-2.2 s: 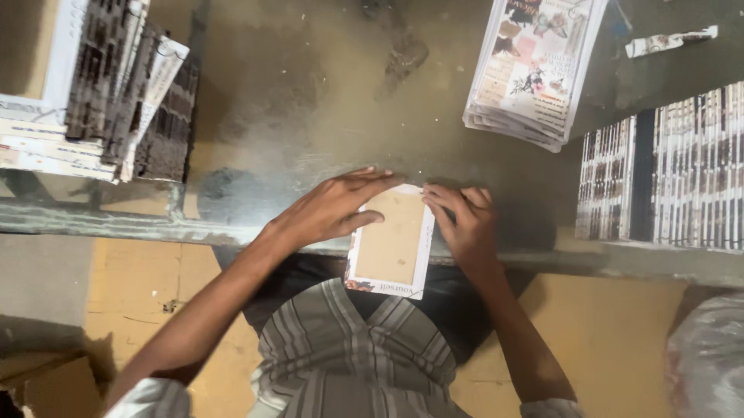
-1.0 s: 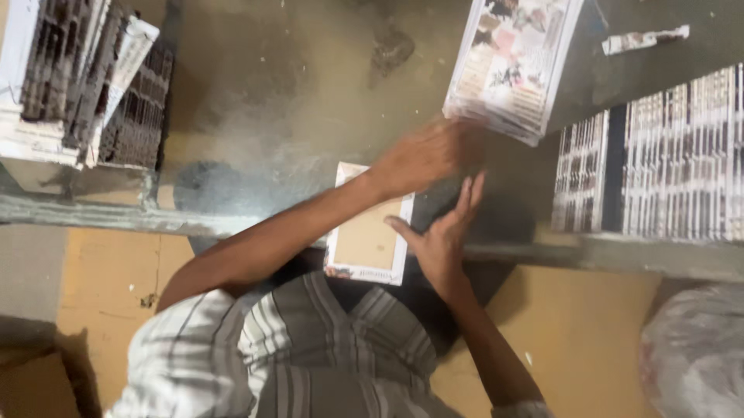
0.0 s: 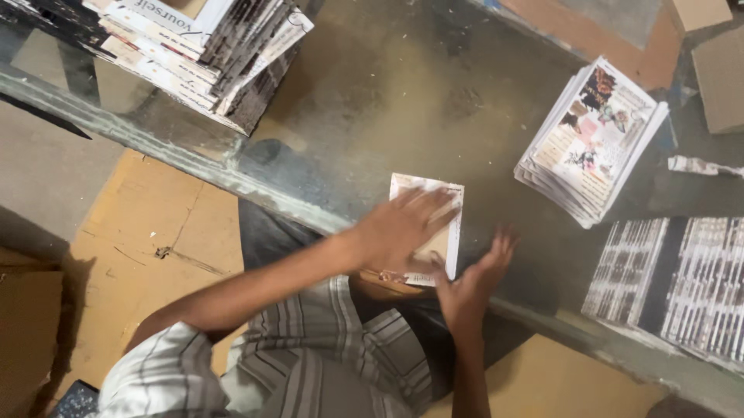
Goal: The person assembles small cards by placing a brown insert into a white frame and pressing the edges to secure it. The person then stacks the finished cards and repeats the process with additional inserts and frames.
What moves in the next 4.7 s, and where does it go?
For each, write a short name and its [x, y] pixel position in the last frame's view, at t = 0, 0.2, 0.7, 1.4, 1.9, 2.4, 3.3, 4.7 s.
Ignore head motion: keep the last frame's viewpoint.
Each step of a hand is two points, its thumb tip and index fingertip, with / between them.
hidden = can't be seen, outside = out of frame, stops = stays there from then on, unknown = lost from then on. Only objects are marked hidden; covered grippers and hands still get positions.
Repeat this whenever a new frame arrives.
small finished card with brown insert: [423, 229] [420, 231] [287, 20] [368, 81] [383, 94] outside hidden hidden
stack of finished floral cards: [209, 49] [209, 49] [209, 49] [209, 49] [209, 49] [213, 22] [209, 65] [311, 183]
left hand: [432, 272]/[455, 205] [414, 287]/[440, 237] [159, 17]/[197, 69] [383, 145]/[383, 101] [309, 56]/[334, 55] [245, 53]/outside [124, 133]/[127, 115] [244, 222]/[213, 127]
right hand: [437, 255]/[503, 231] [498, 257]/[503, 242] [506, 253]/[497, 251] [504, 260]/[491, 255] [525, 269]/[502, 249] [517, 259]/[498, 245] [257, 38]/[271, 42] [361, 222]/[363, 174]

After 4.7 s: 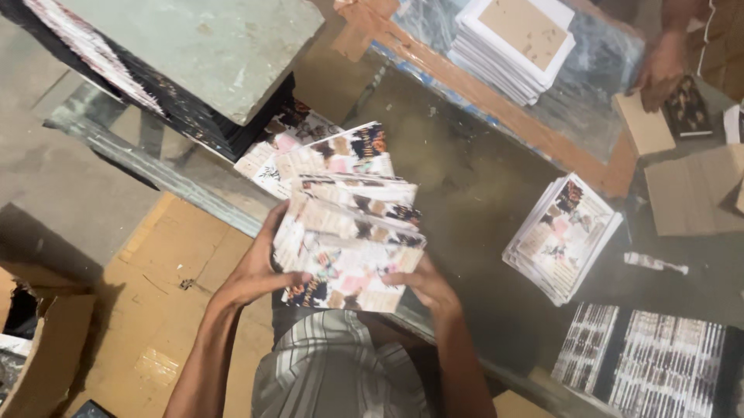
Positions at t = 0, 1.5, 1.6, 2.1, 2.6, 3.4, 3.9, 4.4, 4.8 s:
stack of finished floral cards: [351, 244] [446, 249] [444, 242] [449, 249] [454, 257] [447, 257] [462, 262] [472, 274] [475, 267]
left hand: [309, 280]/[290, 203] [387, 277]/[412, 183] [389, 271]/[413, 179] [398, 266]/[419, 192] [389, 287]/[423, 209] [500, 284]/[513, 215] [403, 293]/[457, 217] [414, 291]/[447, 214] [410, 290]/[444, 217]
right hand: [389, 281]/[391, 239] [444, 305]/[491, 232] [440, 301]/[487, 235] [446, 295]/[505, 241] [450, 310]/[518, 241] [446, 310]/[484, 248] [446, 299]/[500, 240] [451, 314]/[492, 240] [424, 326]/[494, 227]

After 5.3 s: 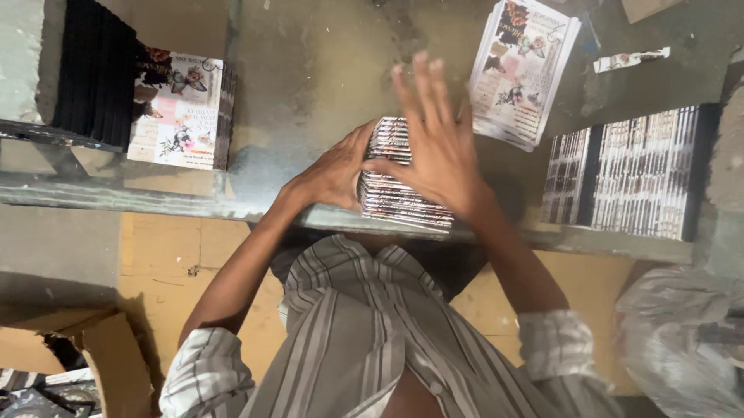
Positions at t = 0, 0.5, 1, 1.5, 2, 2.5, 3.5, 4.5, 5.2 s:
stack of finished floral cards: [409, 176] [411, 172] [411, 156] [409, 143] [410, 183] [411, 176] [403, 167] [385, 159] [407, 168]
left hand: [369, 213]/[377, 115] [364, 211]/[371, 117] [371, 209]/[371, 111] [372, 205]/[368, 113] [375, 218]/[376, 131] [376, 222]/[380, 125] [368, 199]/[384, 122] [463, 236]/[481, 132] [360, 194]/[393, 107]
right hand: [374, 162]/[422, 61] [352, 170]/[383, 75] [337, 212]/[369, 100] [380, 141]/[427, 60] [359, 239]/[394, 121] [345, 239]/[366, 122] [431, 215]/[445, 121] [410, 201]/[431, 151] [410, 210]/[447, 142]

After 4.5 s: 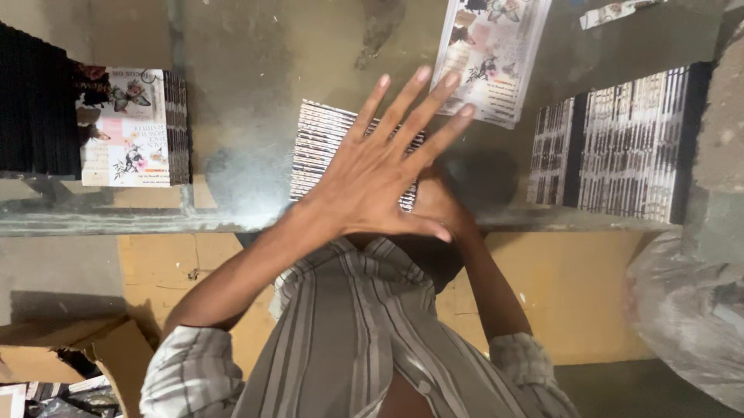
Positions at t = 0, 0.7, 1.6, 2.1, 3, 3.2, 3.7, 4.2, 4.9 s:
stack of finished floral cards: [355, 157] [377, 160] [401, 197] [396, 196] [335, 245] [335, 235] [287, 139] [186, 125] [155, 123]
left hand: [438, 236]/[449, 122] [331, 197]/[354, 102] [332, 242]/[339, 156] [331, 248]/[374, 149] [290, 274]/[296, 200] [269, 259]/[269, 215] [116, 238]/[90, 268] [119, 230]/[90, 255] [116, 228]/[87, 252]
right hand: [389, 197]/[407, 142] [390, 205]/[423, 131] [401, 260]/[405, 189] [397, 238]/[405, 184] [372, 264]/[370, 211] [362, 246]/[346, 229] [296, 142]/[285, 129] [141, 118]/[139, 102] [97, 103]/[115, 95]

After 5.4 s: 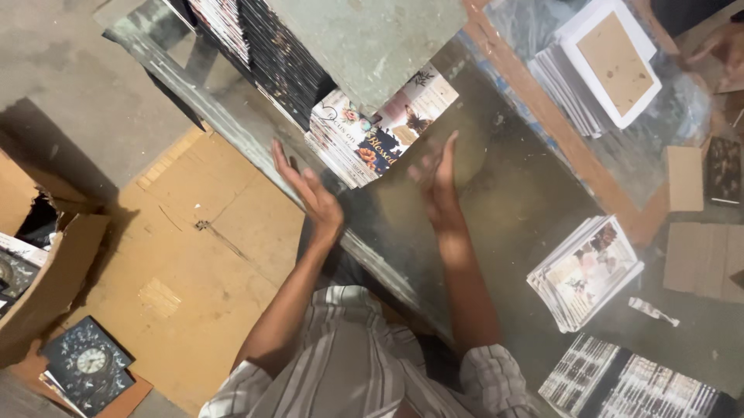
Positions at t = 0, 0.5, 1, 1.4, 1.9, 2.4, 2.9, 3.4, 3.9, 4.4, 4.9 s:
stack of finished floral cards: [381, 128] [374, 135] [363, 111] [357, 126] [348, 98] stops
left hand: [303, 171]/[275, 147] [322, 155]/[293, 123] [338, 143]/[295, 124] [327, 170]/[288, 136] [313, 184]/[283, 156] [447, 321]/[427, 205] [478, 347]/[483, 295] [514, 301]/[511, 271] [520, 291]/[517, 264] [515, 307]/[511, 282] [513, 285]/[516, 271]
right hand: [459, 139]/[441, 133] [423, 139]/[427, 129] [434, 111]/[437, 102] [443, 85]/[431, 90] [464, 118]/[444, 98] [610, 384]/[600, 323] [479, 298]/[461, 269] [468, 277]/[467, 262] [553, 270]/[565, 259] [550, 290]/[553, 281] [609, 309]/[605, 304]

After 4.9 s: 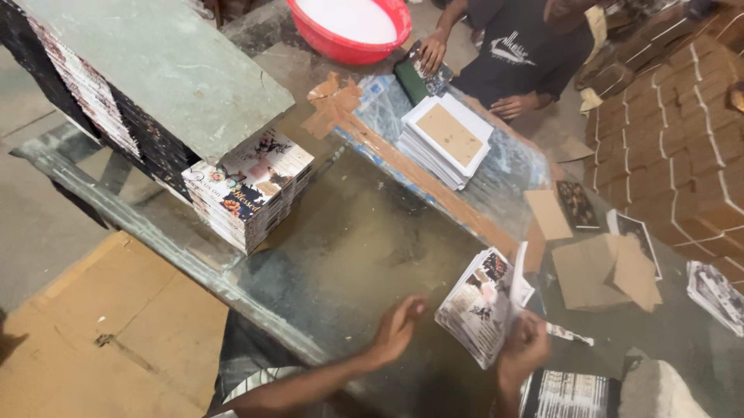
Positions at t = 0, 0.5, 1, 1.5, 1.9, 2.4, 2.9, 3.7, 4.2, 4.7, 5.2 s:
floral sheet with brown insert: [515, 290] [421, 353] [430, 297] [444, 299] [450, 298] [440, 292] [438, 296] [440, 305] [437, 308] [381, 252] [379, 287]
floral sheet with brown insert: hidden [425, 362] [438, 307] [456, 306] [464, 305] [459, 309] [452, 320] [450, 320] [448, 329] [475, 321] [503, 261]
left hand: [423, 309]/[428, 296] [403, 344]/[424, 344] [414, 298]/[433, 282] [428, 294]/[456, 265] [421, 343]/[464, 318] [457, 323]/[459, 315] [452, 324]/[455, 320] [444, 323]/[445, 322] [444, 331]/[444, 329] [335, 241]/[340, 243] [329, 255]/[341, 255]
right hand: [522, 316]/[521, 313] [498, 347]/[486, 331] [483, 352]/[473, 334] [476, 358]/[471, 338] [455, 334]/[461, 319] [430, 336]/[446, 323] [438, 332]/[452, 319] [428, 335]/[449, 322] [436, 341]/[441, 334] [503, 354]/[504, 351] [451, 322]/[439, 302]

